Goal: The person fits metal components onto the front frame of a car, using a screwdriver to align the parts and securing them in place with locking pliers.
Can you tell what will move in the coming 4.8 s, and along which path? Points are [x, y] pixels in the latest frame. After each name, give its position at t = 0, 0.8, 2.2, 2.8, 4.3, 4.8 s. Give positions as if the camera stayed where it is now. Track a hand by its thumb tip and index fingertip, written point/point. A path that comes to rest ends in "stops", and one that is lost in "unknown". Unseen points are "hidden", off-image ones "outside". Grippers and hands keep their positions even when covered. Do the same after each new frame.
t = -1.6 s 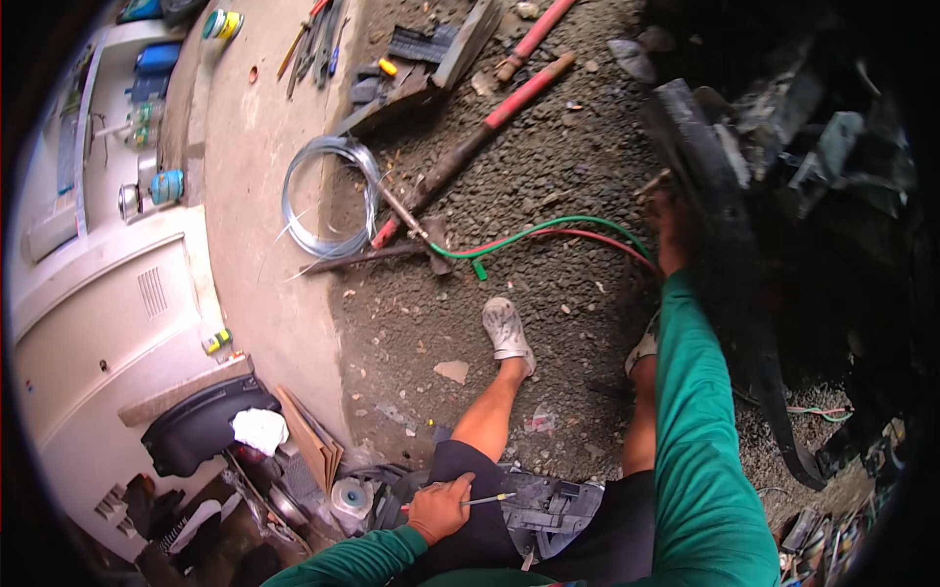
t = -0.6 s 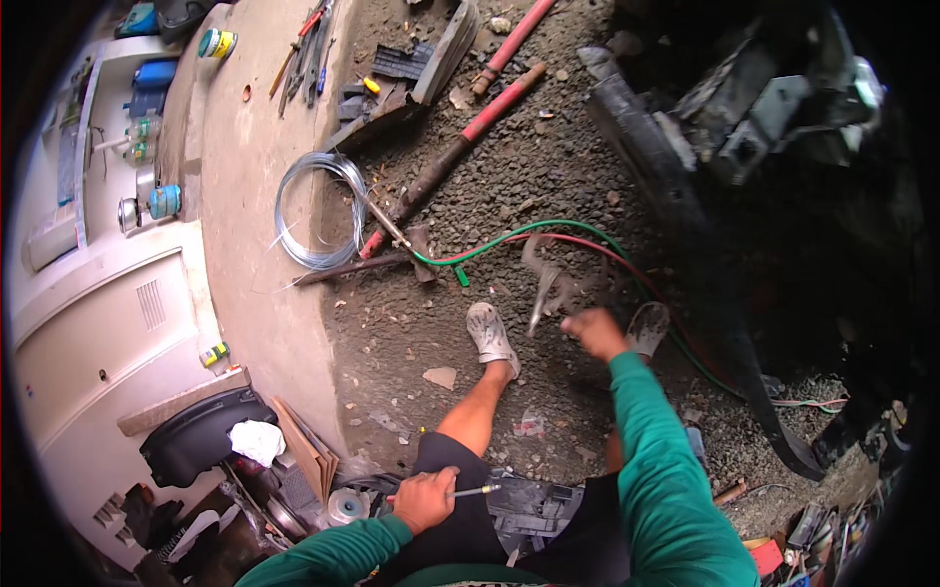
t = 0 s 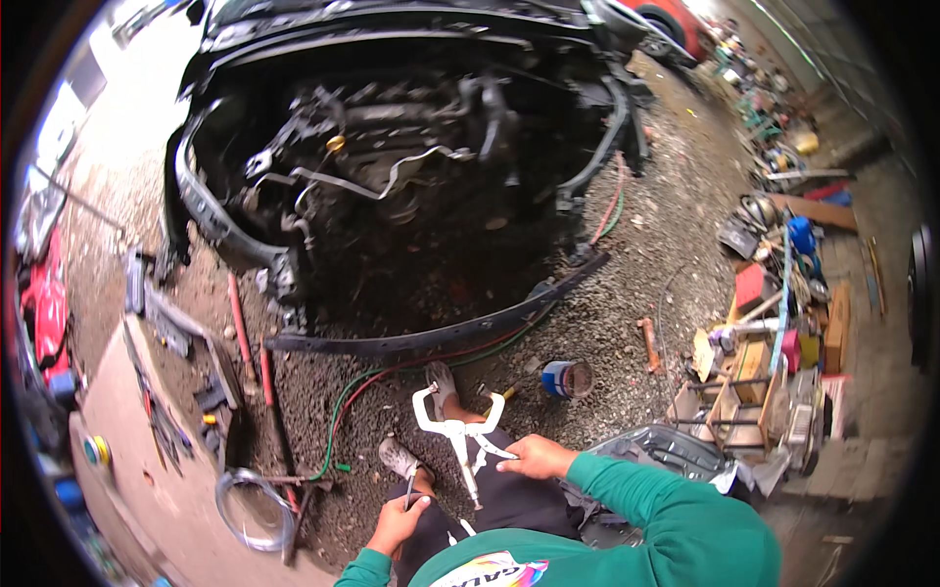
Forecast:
orange-handled screwdriver: [408, 495] [638, 399] [576, 76] [590, 85] [598, 82] hidden
metal C-clamp locking pliers: [460, 436] [648, 360] [678, 263] [673, 282] [629, 271] [598, 279]
left hand: [426, 500]/[425, 497] [663, 402]/[651, 403] [587, 76]/[584, 77] [606, 82]/[587, 64] [616, 320]/[603, 325] [578, 244]/[559, 250]
right hand: [500, 469]/[504, 462] [649, 380]/[642, 387] [686, 273]/[678, 276] [684, 290]/[674, 295] [639, 285]/[636, 265] [607, 303]/[601, 289]

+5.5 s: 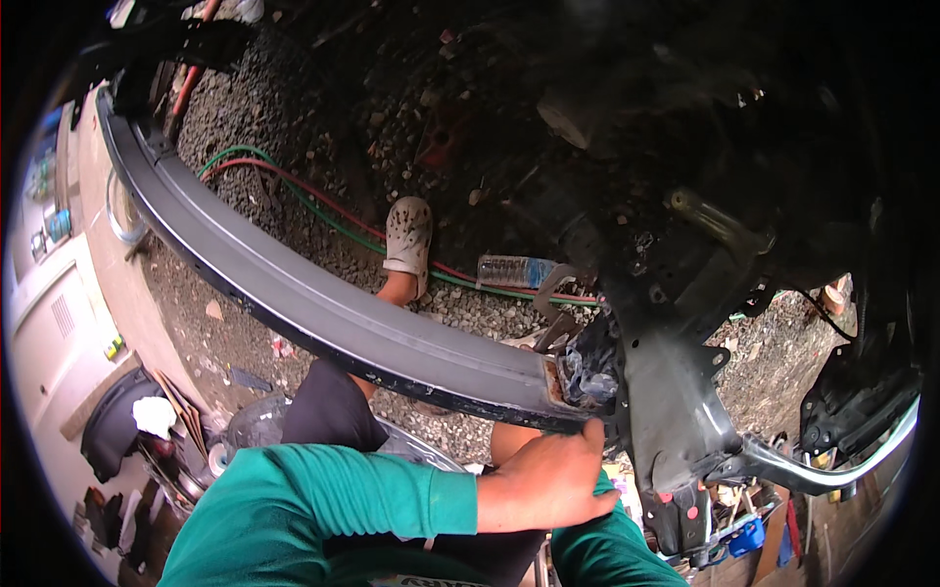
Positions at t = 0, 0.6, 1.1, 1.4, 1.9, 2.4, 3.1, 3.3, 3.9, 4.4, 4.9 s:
metal C-clamp locking pliers: [555, 301] [552, 306] [556, 302] [551, 311] [553, 314] [558, 307] [507, 287] [563, 370] [564, 463] [572, 435] [580, 438]
left hand: [608, 493]/[579, 443] [612, 485]/[574, 444] [605, 499]/[573, 465] [605, 498]/[574, 467] [597, 484]/[575, 458] [601, 486]/[581, 458] [576, 475]/[581, 439] [567, 458]/[561, 435] [559, 479]/[570, 414] [577, 492]/[570, 440] [569, 441]/[550, 420]
right hand: [526, 399]/[545, 378] [520, 411]/[535, 389] [523, 418]/[536, 396] [518, 422]/[528, 400] [519, 418]/[526, 396] [513, 421]/[517, 399] [518, 385]/[527, 362] [536, 402]/[540, 390] [553, 488]/[547, 480] [557, 475]/[549, 447] [567, 487]/[557, 464]

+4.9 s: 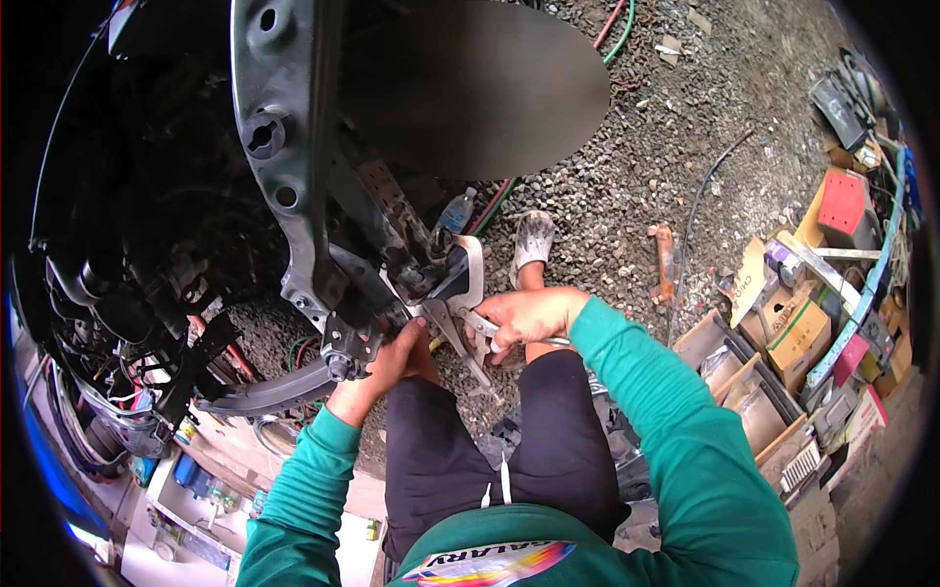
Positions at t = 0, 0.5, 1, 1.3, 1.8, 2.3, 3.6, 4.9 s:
metal C-clamp locking pliers: [449, 311] [428, 300] [428, 301] [451, 326] [411, 300] [425, 293] [418, 309] [585, 180]
left hand: [420, 325]/[401, 325] [419, 328]/[405, 320] [429, 329]/[424, 327] [441, 343]/[427, 333] [429, 332]/[429, 332] [434, 332]/[422, 339] [437, 327]/[428, 334] [428, 325]/[425, 327]
right hand: [494, 348]/[466, 340] [468, 321]/[446, 326] [473, 337]/[420, 317] [476, 337]/[420, 319] [476, 357]/[441, 330] [516, 308]/[482, 297] [477, 353]/[469, 324] [619, 198]/[625, 206]

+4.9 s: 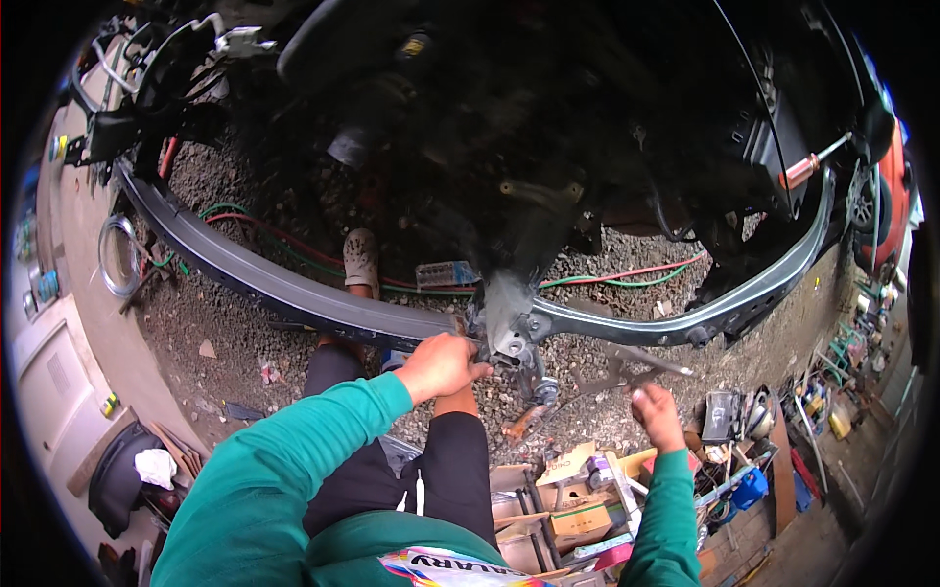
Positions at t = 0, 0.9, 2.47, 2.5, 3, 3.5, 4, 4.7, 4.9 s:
metal C-clamp locking pliers: [623, 373] [547, 247] [568, 222] [570, 223] [574, 230] [580, 235] [589, 249] [557, 228] [553, 235]
left hand: [490, 370]/[468, 362] [489, 370]/[464, 368] [586, 220]/[577, 205] [587, 219]/[579, 206] [584, 235]/[577, 225] [592, 238]/[587, 226] [590, 256]/[589, 235] [480, 329]/[480, 248] [510, 335]/[487, 251]
right hand: [633, 395]/[626, 397] [580, 268]/[571, 260] [617, 278]/[600, 235] [623, 279]/[604, 236] [653, 276]/[643, 203] [626, 266]/[655, 243] [616, 284]/[613, 251] [616, 211]/[567, 223] [617, 221]/[572, 226]

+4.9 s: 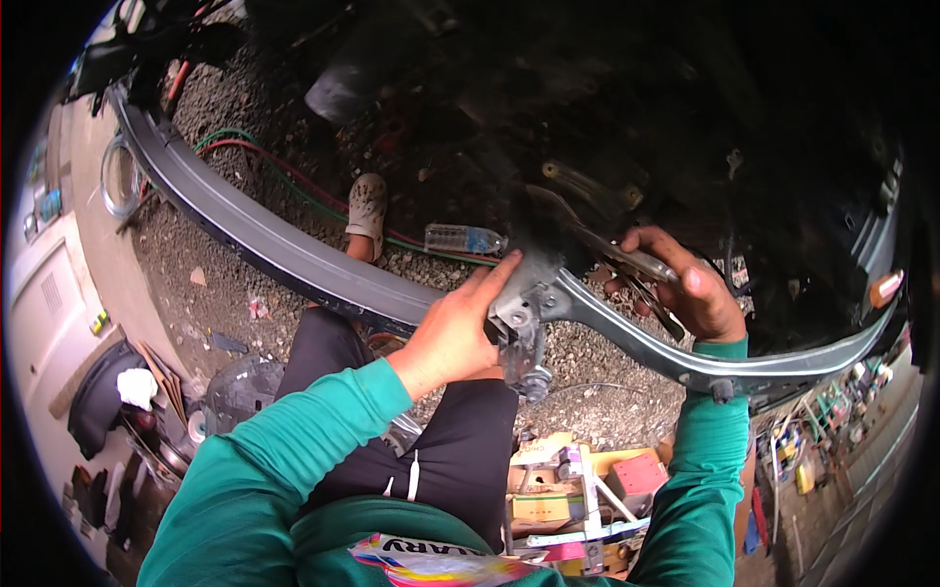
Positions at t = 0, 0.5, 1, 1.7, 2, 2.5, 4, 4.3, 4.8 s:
metal C-clamp locking pliers: [605, 254] [579, 275] [571, 271] [585, 258] [570, 264] [577, 264] [577, 263] [572, 262] [606, 274]
left hand: [518, 349]/[514, 244] [501, 413]/[502, 321] [483, 401]/[505, 310] [503, 389]/[514, 307] [512, 401]/[520, 321] [514, 399]/[523, 320] [538, 415]/[525, 330] [525, 411]/[521, 326] [635, 319]/[674, 248]
right hand: [695, 271]/[627, 243] [699, 280]/[617, 265] [676, 282]/[613, 261] [703, 274]/[633, 248] [691, 273]/[625, 254] [688, 292]/[618, 257] [691, 297]/[627, 269] [681, 304]/[627, 286] [677, 302]/[653, 246]

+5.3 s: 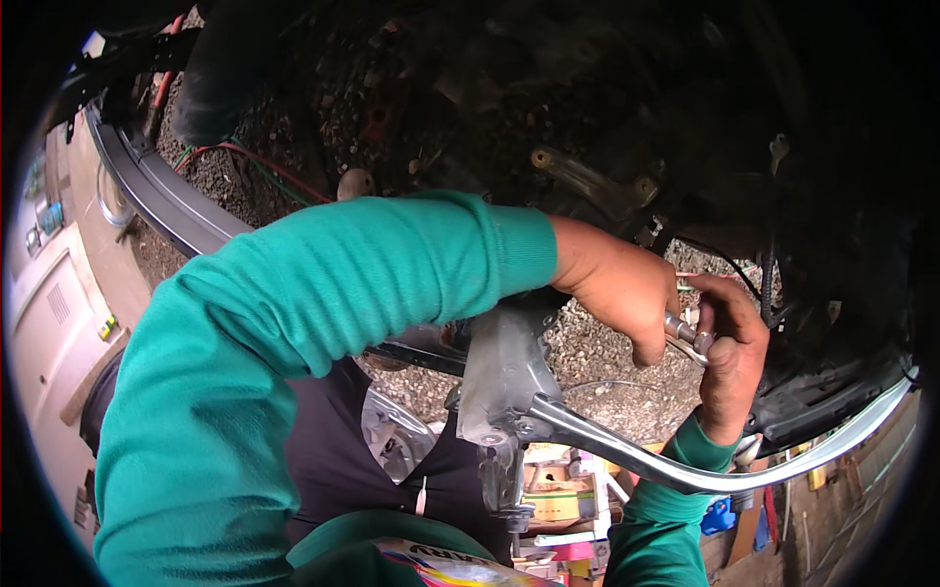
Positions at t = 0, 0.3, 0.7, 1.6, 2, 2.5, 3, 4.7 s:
metal C-clamp locking pliers: [654, 316] [647, 315] [643, 314] [602, 286] stops
left hand: [636, 367]/[645, 344] [636, 362]/[639, 341] [650, 360]/[656, 337] [402, 435]/[407, 414] [393, 423]/[399, 403] [392, 425]/[401, 407] [397, 429]/[407, 411] [448, 161]/[461, 148]
right hand: [717, 346]/[702, 284] [780, 416]/[747, 332] [830, 340]/[759, 246] [403, 534]/[386, 512] [467, 518]/[477, 511] [479, 511]/[487, 508] [489, 532]/[503, 529] [502, 403]/[510, 401]

